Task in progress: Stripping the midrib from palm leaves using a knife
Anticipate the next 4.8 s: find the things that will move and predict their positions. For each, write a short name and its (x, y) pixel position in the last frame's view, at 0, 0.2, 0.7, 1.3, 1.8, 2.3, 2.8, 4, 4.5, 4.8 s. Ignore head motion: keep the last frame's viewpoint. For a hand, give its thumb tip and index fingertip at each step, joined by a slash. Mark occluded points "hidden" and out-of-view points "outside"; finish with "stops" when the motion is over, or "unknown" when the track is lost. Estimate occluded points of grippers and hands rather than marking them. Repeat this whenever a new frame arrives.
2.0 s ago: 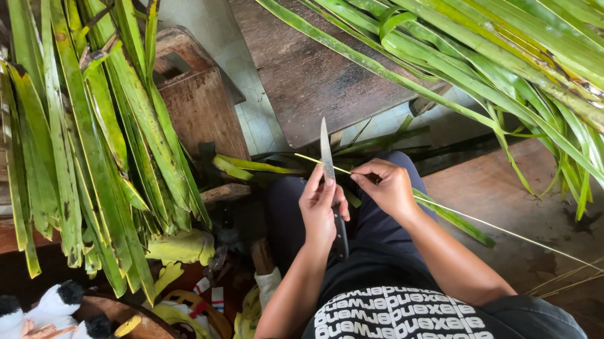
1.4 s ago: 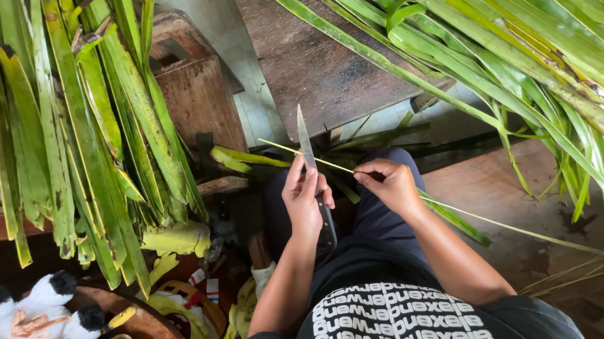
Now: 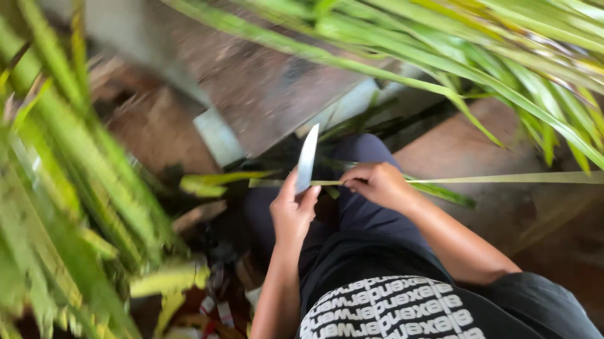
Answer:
black-handled knife: (304, 184) (265, 208) (272, 215) (301, 155) (312, 158) (296, 164) (296, 172) (243, 185) stops
thin stripped palm midrib: (434, 181) (422, 141) (348, 108) (320, 80) (373, 62) hidden hidden hidden hidden hidden
narrow green leaf strip: (413, 184) (413, 184) (413, 184) (413, 184) (413, 184) (413, 184) (320, 147) hidden hidden hidden
broad brown-spotted palm leaf: (164, 83) (164, 83) (164, 83) (164, 83) (164, 83) (164, 83) (164, 83) (164, 83) (178, 66) (181, 73)
left hand: (316, 189)/(300, 168) (284, 206)/(264, 198) (280, 220)/(271, 208) (310, 156)/(304, 149) (321, 154)/(315, 147) (306, 161)/(302, 155) (304, 174)/(296, 165) (248, 186)/(239, 177) (245, 186)/(238, 177) (242, 184)/(240, 175)
right hand: (346, 186)/(343, 183) (322, 192)/(318, 193) (309, 175)/(303, 174) (312, 128)/(314, 110) (374, 117)/(372, 97) (350, 145)/(332, 120) (352, 154)/(351, 135) (235, 145)/(242, 140) (246, 137)/(246, 138) (257, 122)/(254, 129)

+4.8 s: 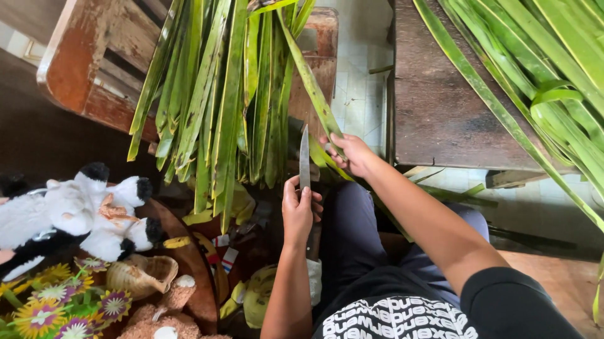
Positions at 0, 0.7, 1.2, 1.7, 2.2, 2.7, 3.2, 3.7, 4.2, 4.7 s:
black-handled knife: (306, 188) (361, 195) (420, 213) (418, 218) (413, 227) (411, 230) (416, 227) stops
broad brown-spotted palm leaf: (307, 75) (345, 100) (388, 94) (413, 98) (399, 114) (401, 127) (405, 127) (400, 125) (399, 125) (404, 128)
left hand: (305, 189)/(303, 179) (362, 198)/(364, 194) (420, 218)/(413, 197) (420, 221)/(414, 202) (415, 229)/(415, 216) (414, 233)/(412, 211) (417, 226)/(416, 205) (416, 229)/(418, 209) stops
right hand: (332, 134)/(326, 139) (403, 194)/(402, 201) (434, 217)/(430, 223) (429, 216)/(426, 221) (423, 222)/(421, 224) (427, 223)/(423, 220) (426, 223)/(422, 218) (427, 223)/(422, 219) (426, 224)/(423, 220) (425, 219)/(423, 220)

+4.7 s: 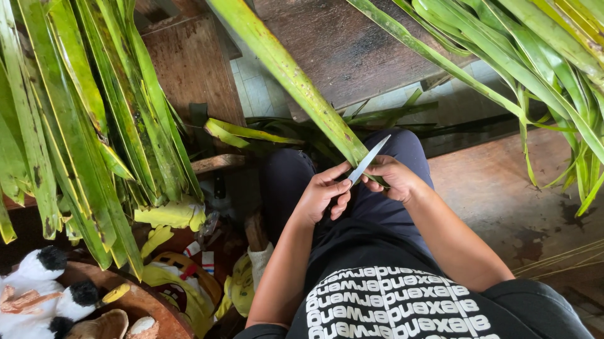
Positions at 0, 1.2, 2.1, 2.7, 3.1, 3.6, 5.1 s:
black-handled knife: (352, 179) (351, 171) (347, 152) (351, 158) (345, 152) (345, 153) (351, 163)
broad brown-spotted palm leaf: (291, 79) (274, 76) (269, 63) (269, 60) (283, 67) (291, 69) (300, 81)
left hand: (348, 182)/(351, 161) (347, 176)/(349, 155) (342, 161)/(342, 140) (349, 166)/(346, 140) (343, 160)/(342, 137) (342, 157)/(342, 137) (348, 169)/(347, 146)
right hand: (361, 165)/(362, 166) (359, 162)/(365, 169) (358, 157)/(361, 166) (357, 152)/(354, 143) (357, 154)/(354, 151) (355, 156)/(352, 150) (358, 162)/(356, 152)

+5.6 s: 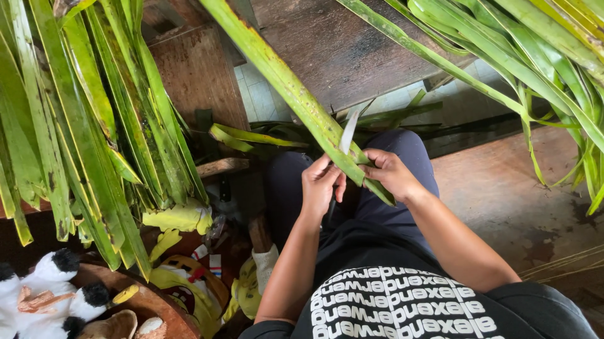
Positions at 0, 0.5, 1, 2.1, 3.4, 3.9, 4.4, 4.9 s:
broad brown-spotted palm leaf: (290, 89) (298, 88) (293, 87) (282, 91) (296, 91) (295, 94) (277, 94) (289, 103)
left hand: (338, 164)/(337, 145) (342, 167)/(340, 146) (345, 169)/(345, 148) (341, 165)/(345, 155) (348, 171)/(347, 151) (343, 168)/(347, 152) (334, 160)/(344, 158) (348, 169)/(354, 157)

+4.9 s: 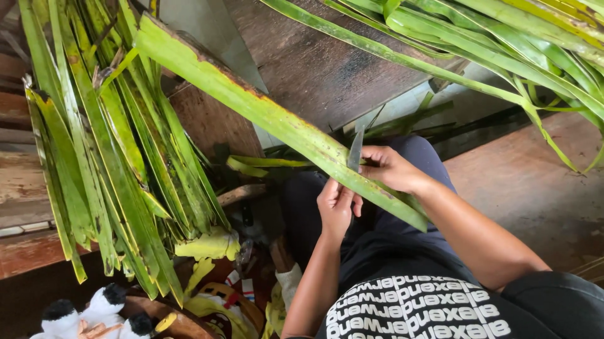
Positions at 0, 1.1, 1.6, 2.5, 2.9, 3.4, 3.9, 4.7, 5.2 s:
black-handled knife: (352, 173) (342, 172) (349, 173) (349, 175) (335, 175) (347, 175) (340, 174) stops
broad brown-spotted palm leaf: (288, 127) (292, 134) (292, 137) (305, 148) (310, 157) (310, 150) (313, 155) (323, 158) (321, 154)
left hand: (350, 180)/(355, 169) (340, 177)/(345, 164) (347, 179)/(335, 157) (346, 181)/(353, 173) (333, 177)/(345, 178) (344, 178)/(355, 183) (337, 176)/(351, 178) stops
right hand: (356, 173)/(347, 168) (345, 175)/(341, 175) (351, 166)/(343, 165) (353, 174)/(351, 174) (355, 179)/(354, 179) (344, 178)/(349, 180) (354, 176)/(351, 174) (354, 177)/(356, 179) (344, 171)/(343, 172)

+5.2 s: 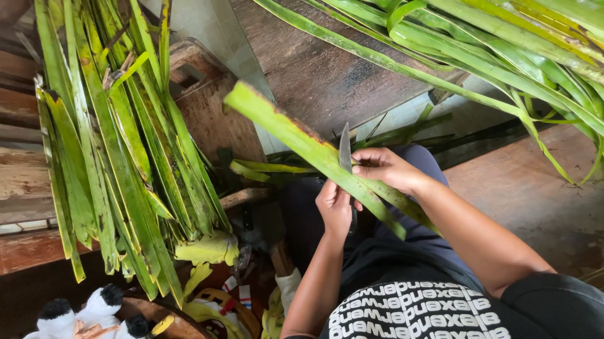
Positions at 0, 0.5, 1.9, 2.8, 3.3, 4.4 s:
black-handled knife: (347, 176) (347, 176) (337, 162) (326, 166) (331, 165) (327, 163)
left hand: (343, 178)/(355, 185) (344, 177)/(355, 180) (333, 164)/(343, 165) (322, 167)/(332, 166) (328, 169)/(334, 158) (324, 166)/(319, 146)
right hand: (349, 176)/(347, 176) (340, 171)/(341, 174) (335, 168)/(336, 170) (328, 174)/(329, 175) (322, 169)/(322, 173) (320, 164)/(321, 165)

